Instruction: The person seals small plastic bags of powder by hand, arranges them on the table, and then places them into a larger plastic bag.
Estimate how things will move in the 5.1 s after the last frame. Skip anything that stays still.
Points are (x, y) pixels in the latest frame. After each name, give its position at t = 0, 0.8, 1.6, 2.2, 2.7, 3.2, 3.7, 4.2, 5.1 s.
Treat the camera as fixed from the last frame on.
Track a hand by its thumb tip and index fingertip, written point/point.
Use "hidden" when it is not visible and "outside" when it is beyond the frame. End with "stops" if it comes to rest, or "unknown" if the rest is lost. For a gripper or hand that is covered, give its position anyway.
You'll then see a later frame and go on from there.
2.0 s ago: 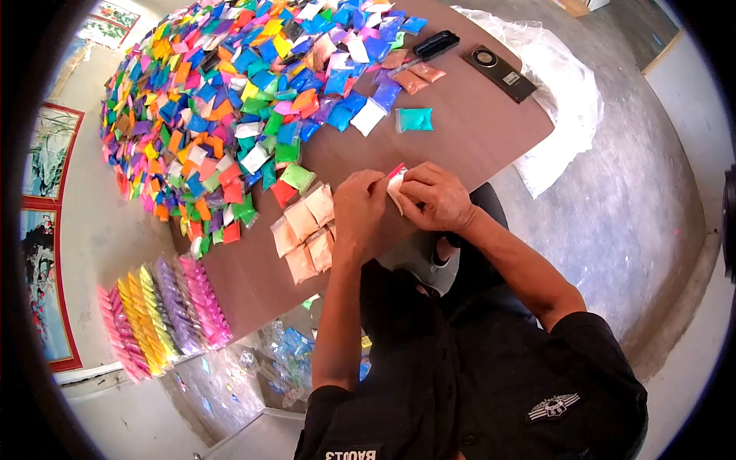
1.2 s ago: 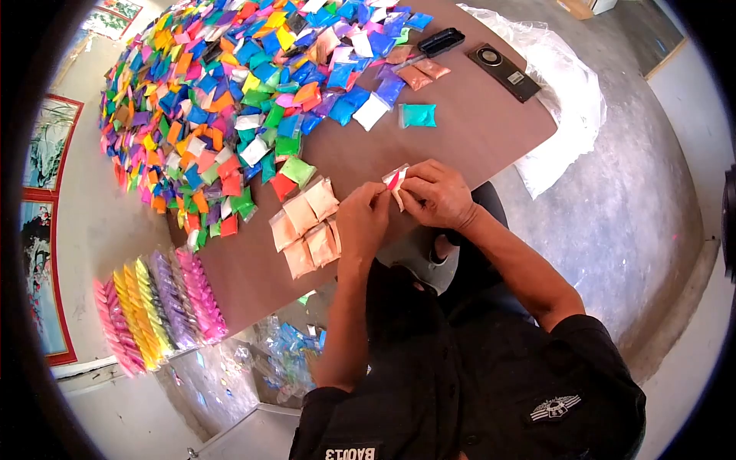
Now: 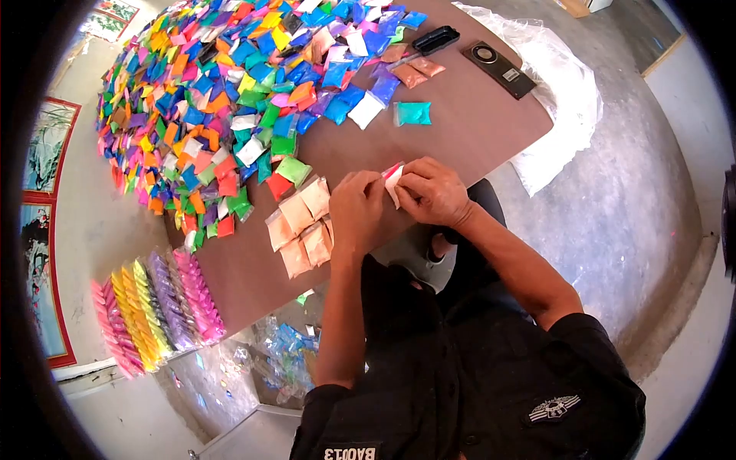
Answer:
left hand: (379, 181)/(377, 178) (382, 189)/(378, 190) (376, 185)/(373, 187) (379, 188)/(375, 190) (387, 194)/(383, 196) (386, 193)/(382, 198) (380, 190)/(376, 194) (374, 178)/(371, 184) (372, 171)/(369, 173)
right hand: (402, 188)/(403, 184) (400, 185)/(400, 177) (402, 177)/(407, 175) (401, 173)/(405, 168) stops

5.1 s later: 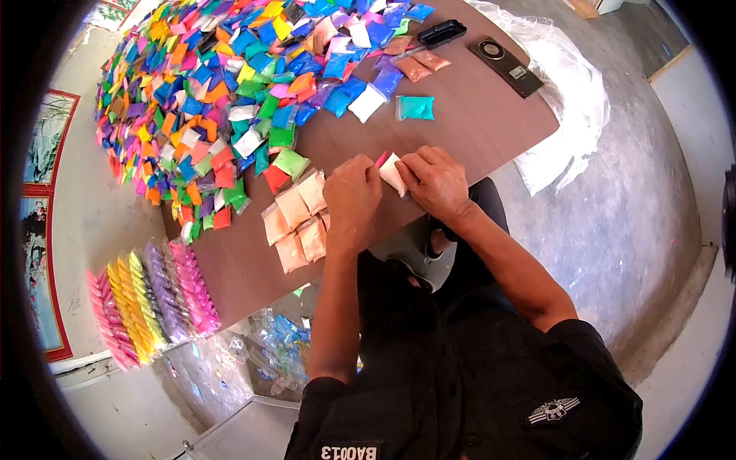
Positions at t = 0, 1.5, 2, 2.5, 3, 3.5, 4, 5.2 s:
thin pink plastic tool: (379, 162) (381, 170) (378, 179) (374, 180) (375, 182) (390, 185) (393, 188) (373, 169)
left hand: (372, 167)/(369, 168) (378, 178)/(375, 183) (377, 185)/(373, 189) (373, 187)/(371, 191) (376, 190)/(372, 194) (391, 194)/(388, 198) (394, 196)/(390, 200) (371, 174)/(367, 182)

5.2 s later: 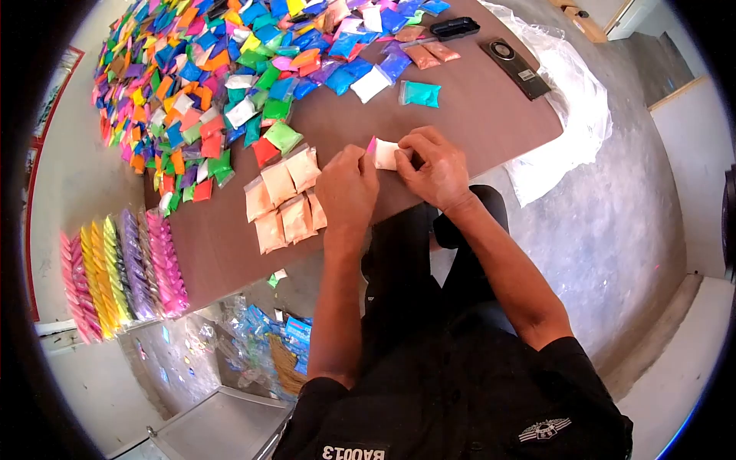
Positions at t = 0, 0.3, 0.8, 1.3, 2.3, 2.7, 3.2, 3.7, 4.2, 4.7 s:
small bag of peach powder: (386, 155) (392, 155) (389, 154) (386, 149) (391, 151) (388, 149) (387, 154) (345, 189) (318, 207) (321, 207)
thin pink plastic tool: (370, 148) (388, 145) (376, 142) (366, 151) (382, 141) (359, 124) (213, 229) stops
left hand: (367, 153)/(362, 161) (380, 145)/(374, 148) (369, 145)/(362, 150) (363, 160)/(359, 163) (379, 150)/(374, 157) (351, 130)/(348, 133) (210, 233)/(209, 235) stops
right hand: (402, 152)/(405, 145) (403, 152)/(407, 147) (404, 152)/(406, 147) (402, 153)/(402, 142) (403, 150)/(406, 144) (403, 151)/(406, 146) (395, 152)/(400, 141) (348, 187)/(355, 177) (317, 203)/(331, 198) (418, 186)/(422, 184)

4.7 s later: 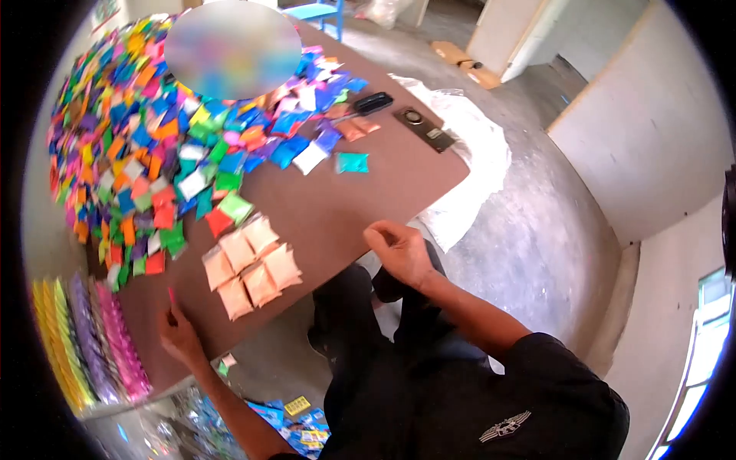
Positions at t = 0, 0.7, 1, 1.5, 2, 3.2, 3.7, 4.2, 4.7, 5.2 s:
thin pink plastic tool: (173, 300) (175, 310) (173, 314) (174, 312) (181, 309) (189, 315) stops
large clear plastic bag: hidden hidden hidden hidden (501, 84) (409, 282) (419, 288) (433, 285) (436, 284) (443, 280)
left hand: (173, 304)/(171, 306) (174, 310)/(171, 313) (182, 322)/(169, 314) (183, 325)/(172, 310) (187, 312)/(178, 315) (341, 269)/(337, 258) (380, 278)/(375, 265) (392, 290)/(388, 268) (388, 296)/(380, 274) (397, 302)/(391, 279)
right hand: (367, 234)/(369, 232) (502, 155)/(501, 154) (470, 138)/(469, 138) (456, 111)/(454, 119) (517, 91)/(508, 92) (477, 240)/(473, 250) (433, 296)/(422, 294) (473, 254)/(453, 252) (495, 238)/(487, 231) (500, 235)/(489, 220)

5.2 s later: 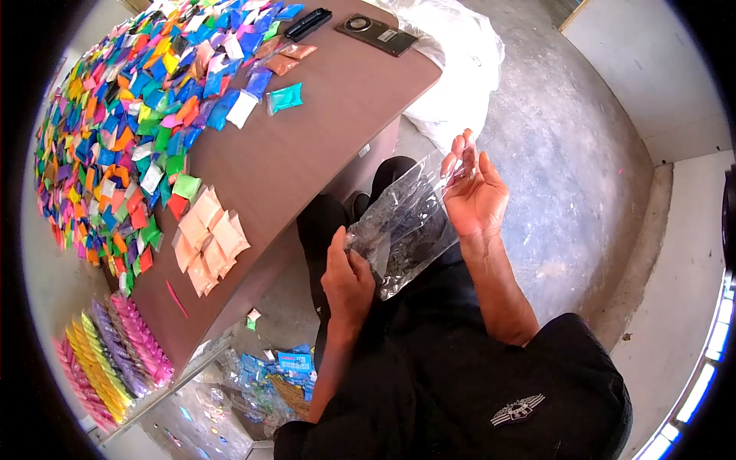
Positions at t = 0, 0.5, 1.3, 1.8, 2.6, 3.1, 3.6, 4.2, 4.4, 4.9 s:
left hand: (353, 253)/(340, 227) (370, 248)/(344, 219) (366, 246)/(365, 237) (365, 249)/(363, 251) (347, 235)/(352, 241) (364, 244)/(363, 241) (358, 243)/(357, 237) (367, 246)/(369, 240) (365, 246)/(368, 239) (372, 245)/(373, 239)
right hand: (485, 153)/(468, 132) (382, 239)/(377, 230) (388, 239)/(395, 236) (392, 234)/(399, 230) (387, 250)/(383, 234) (381, 251)/(376, 236) (390, 234)/(390, 229) (393, 233)/(390, 233) (392, 234)/(390, 232) (401, 230)/(397, 228)

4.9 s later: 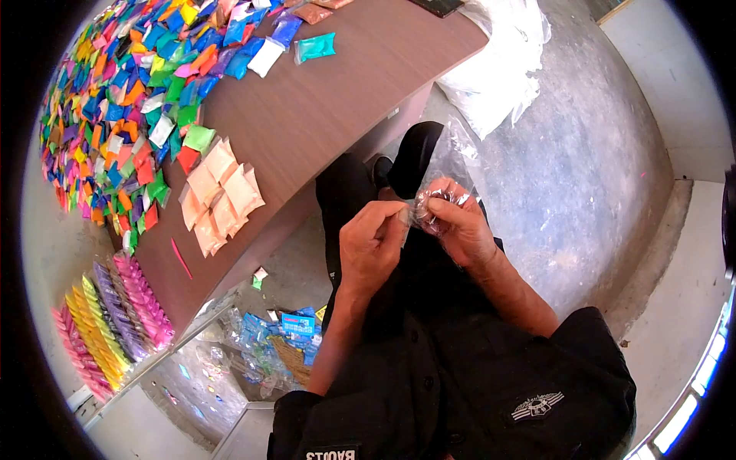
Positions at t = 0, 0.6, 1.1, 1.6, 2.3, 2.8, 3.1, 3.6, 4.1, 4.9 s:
large clear plastic bag: (444, 178) (447, 180) (446, 174) (456, 180) (415, 187) (389, 204) (375, 196) (323, 164) (292, 100) (275, 99)
left hand: (403, 212)/(404, 205) (398, 212)/(401, 206) (399, 212)/(398, 207) (399, 217)/(401, 219) (313, 211)/(323, 216) (283, 206)/(294, 219) (255, 170)/(267, 184) (222, 93)/(230, 97) (273, 147)/(262, 123) (344, 155)/(333, 126)
right hand: (436, 199)/(432, 196) (429, 193)/(421, 203) (428, 197)/(423, 187) (423, 212)/(421, 196) (507, 173)/(510, 165) (453, 152)/(465, 109) (479, 131)/(472, 116) (450, 129)/(458, 128) (408, 84)/(416, 82) (357, 90)/(368, 65)

